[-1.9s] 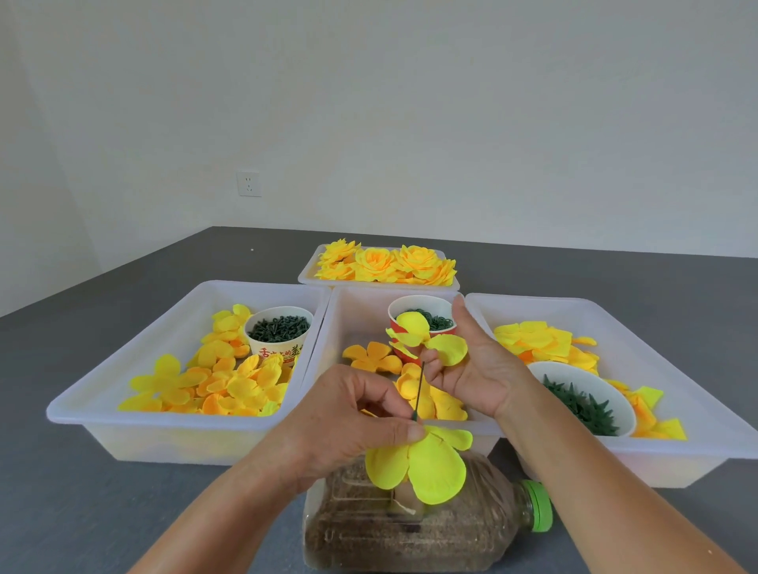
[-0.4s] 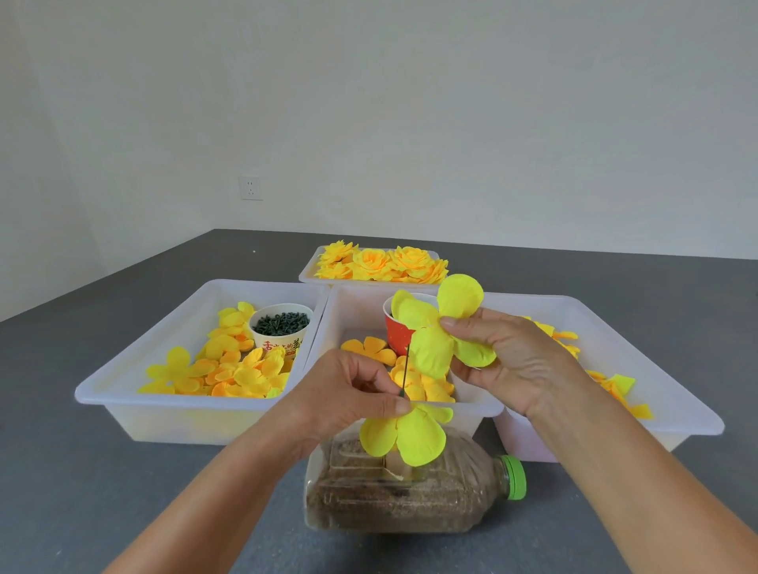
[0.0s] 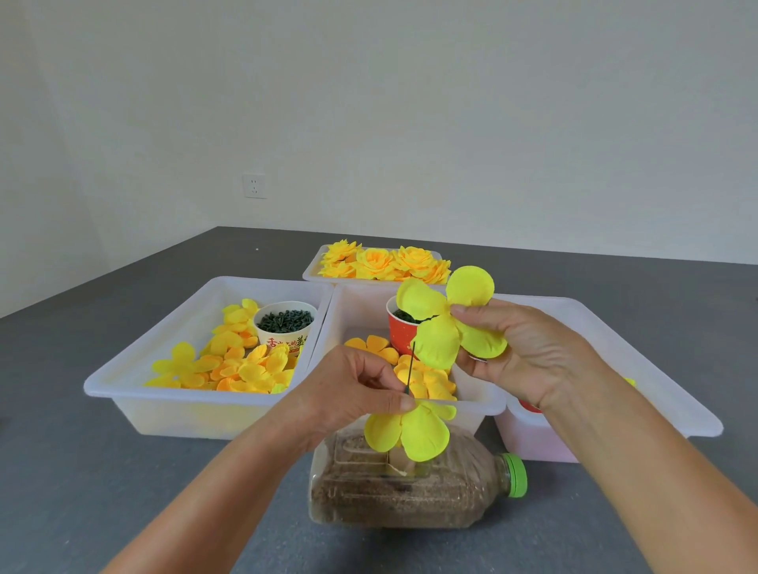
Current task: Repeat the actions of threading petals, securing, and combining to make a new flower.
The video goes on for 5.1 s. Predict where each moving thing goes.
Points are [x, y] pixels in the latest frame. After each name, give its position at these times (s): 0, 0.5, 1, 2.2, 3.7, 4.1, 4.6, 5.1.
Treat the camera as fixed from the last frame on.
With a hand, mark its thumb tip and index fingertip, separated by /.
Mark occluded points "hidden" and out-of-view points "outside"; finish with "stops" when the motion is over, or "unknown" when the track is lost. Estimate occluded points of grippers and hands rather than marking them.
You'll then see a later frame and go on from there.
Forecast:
partly assembled yellow flower on wire: [411, 427] [410, 427] [410, 427] [409, 427] [401, 434] [403, 441] [409, 444] [408, 433]
yellow rounded petal layer: [450, 315] [434, 310] [409, 333] [415, 341] [412, 373] [409, 392] [410, 402] [409, 407]
left hand: [411, 406]/[408, 401] [410, 404]/[408, 400] [412, 402]/[415, 392] [410, 401]/[417, 389] [415, 361]/[392, 378] [401, 387]/[392, 390] [400, 396]/[393, 395] [400, 400]/[393, 397]
right hand: [446, 316]/[441, 301] [444, 313]/[428, 302] [405, 333]/[412, 326] [410, 347]/[413, 337] [407, 380]/[404, 366] [407, 391]/[406, 380] [407, 405]/[409, 389] [407, 406]/[407, 389]

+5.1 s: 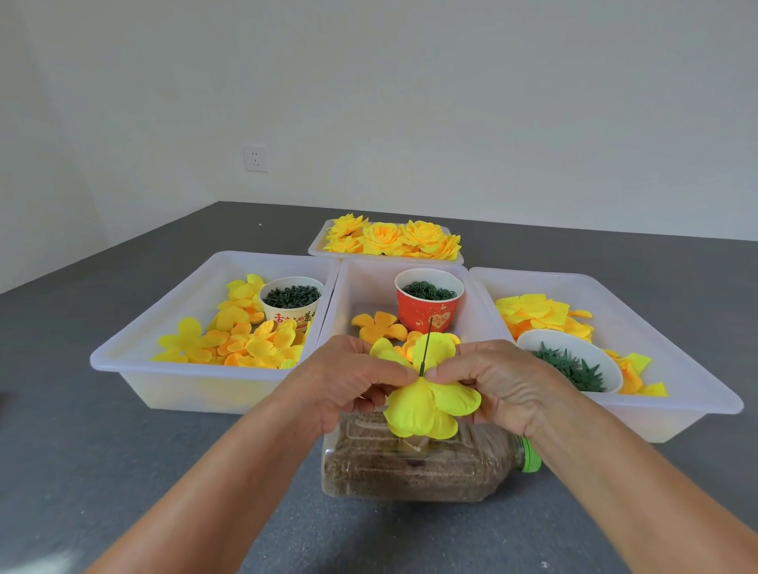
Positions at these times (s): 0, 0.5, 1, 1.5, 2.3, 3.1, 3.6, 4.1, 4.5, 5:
yellow pointed petal layer: hidden hidden hidden hidden hidden hidden [520, 292] [526, 300] [543, 281] [499, 278]
left hand: [414, 376]/[407, 373] [416, 378]/[418, 334] [443, 374]/[436, 364] [430, 380]/[428, 376] [425, 385]/[420, 390] [426, 382]/[425, 383] stops
right hand: [421, 381]/[420, 365] [419, 383]/[426, 338] [418, 381]/[428, 374] [422, 383]/[424, 376] [550, 305]/[546, 304] [525, 320]/[519, 324] [536, 291]/[536, 292] [525, 299]/[536, 288] [545, 284]/[560, 273] [494, 284]/[513, 262]

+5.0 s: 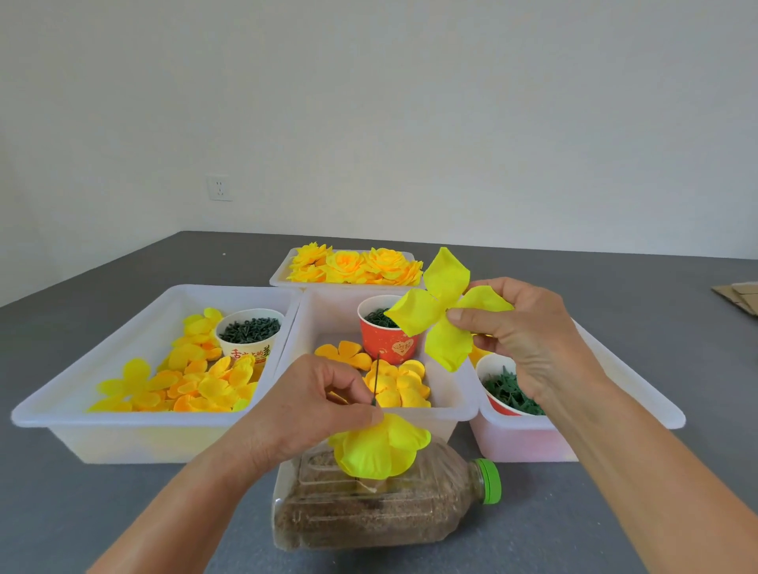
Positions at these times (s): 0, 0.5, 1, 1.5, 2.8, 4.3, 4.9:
yellow pointed petal layer: [447, 309] [449, 278] [487, 311] [374, 343] [376, 354] [381, 397] [379, 400]
left hand: [380, 417]/[375, 423] [380, 415]/[373, 419] [382, 414]/[373, 420] [384, 413]/[372, 405] [383, 412]/[369, 401] [371, 430]/[372, 381] [370, 414]/[370, 345]
right hand: [443, 315]/[459, 293] [454, 289]/[443, 283] [439, 319]/[425, 314] [387, 352]/[374, 316] [374, 356]/[372, 327] [374, 404]/[367, 373] [374, 400]/[362, 360]

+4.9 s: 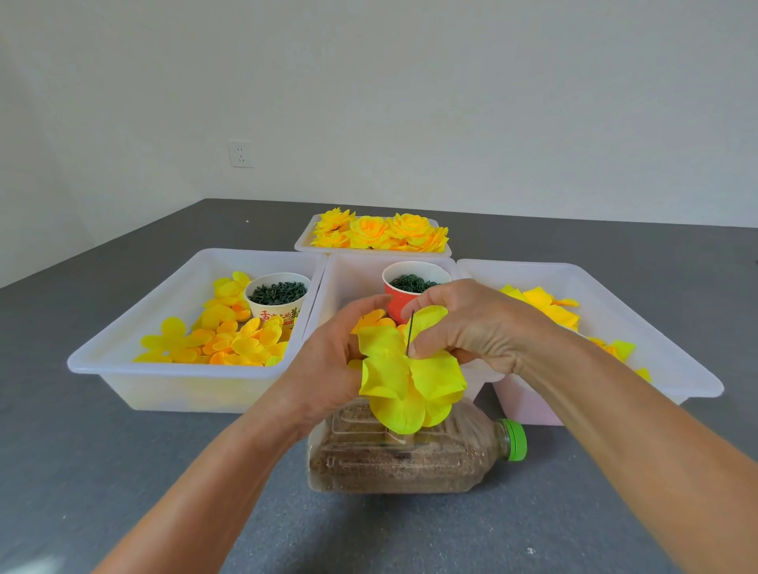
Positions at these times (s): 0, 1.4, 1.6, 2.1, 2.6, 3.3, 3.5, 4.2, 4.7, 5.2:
yellow pointed petal layer: [410, 357] [412, 364] [412, 363] [409, 369] [408, 365] [404, 372] [405, 374] [405, 380] hidden hidden
left hand: [401, 370]/[401, 304] [388, 365]/[405, 346] [392, 366]/[405, 343] [393, 370]/[398, 353] [396, 377]/[403, 339] [397, 382]/[404, 351] [391, 378]/[400, 360] [374, 392]/[398, 374] [406, 375]/[405, 374] [407, 372]/[405, 370]
right hand: [404, 358]/[392, 319] [401, 363]/[400, 321] [401, 363]/[396, 321] [404, 366]/[401, 327] [405, 359]/[406, 327] [407, 376]/[402, 347] [407, 376]/[403, 344] [402, 372]/[402, 367] [397, 379]/[404, 369] [408, 387]/[410, 369]

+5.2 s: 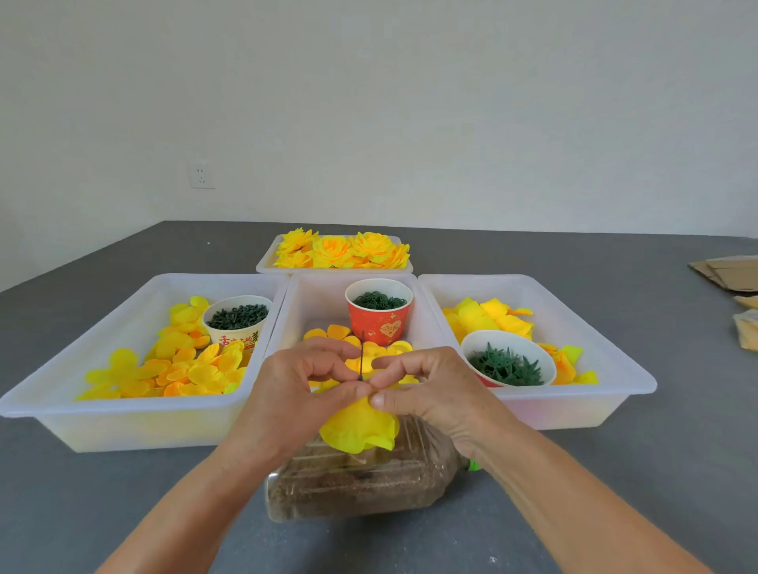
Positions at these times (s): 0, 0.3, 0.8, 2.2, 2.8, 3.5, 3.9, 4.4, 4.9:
yellow pointed petal layer: hidden hidden hidden [423, 290] [364, 331] [375, 322] [372, 316] [355, 322] [361, 355]
right hand: [365, 405]/[367, 387] [445, 315]/[447, 311] [473, 324]/[487, 330] [420, 295]/[422, 277] [369, 328]/[366, 315] [380, 319]/[383, 310] [374, 322]/[376, 311] [368, 335]/[360, 320] [386, 348]/[355, 330]

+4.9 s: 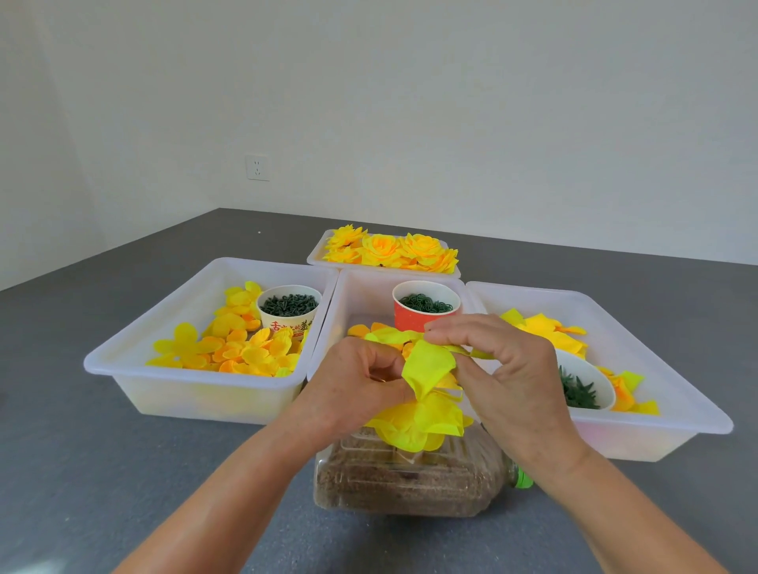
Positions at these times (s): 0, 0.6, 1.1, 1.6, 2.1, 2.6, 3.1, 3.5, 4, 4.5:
yellow pointed petal layer: [424, 355] [406, 376] [405, 377] [407, 381] [409, 384] [411, 382] [411, 383] [412, 380] [416, 387] [415, 391]
left hand: [413, 385]/[408, 390] [411, 397]/[424, 375] [404, 411]/[413, 377] [404, 399]/[412, 359] [400, 370]/[408, 348] [399, 410]/[407, 342] [409, 405]/[411, 343] [406, 407]/[405, 335] [400, 410]/[418, 349] [398, 412]/[415, 381]
right hand: [448, 351]/[422, 329] [435, 361]/[419, 367] [433, 383]/[420, 388] [439, 396]/[407, 394] [450, 399]/[407, 393] [421, 395]/[404, 386] [444, 393]/[411, 390] [442, 389]/[415, 376] [472, 394]/[434, 388] [465, 396]/[421, 397]

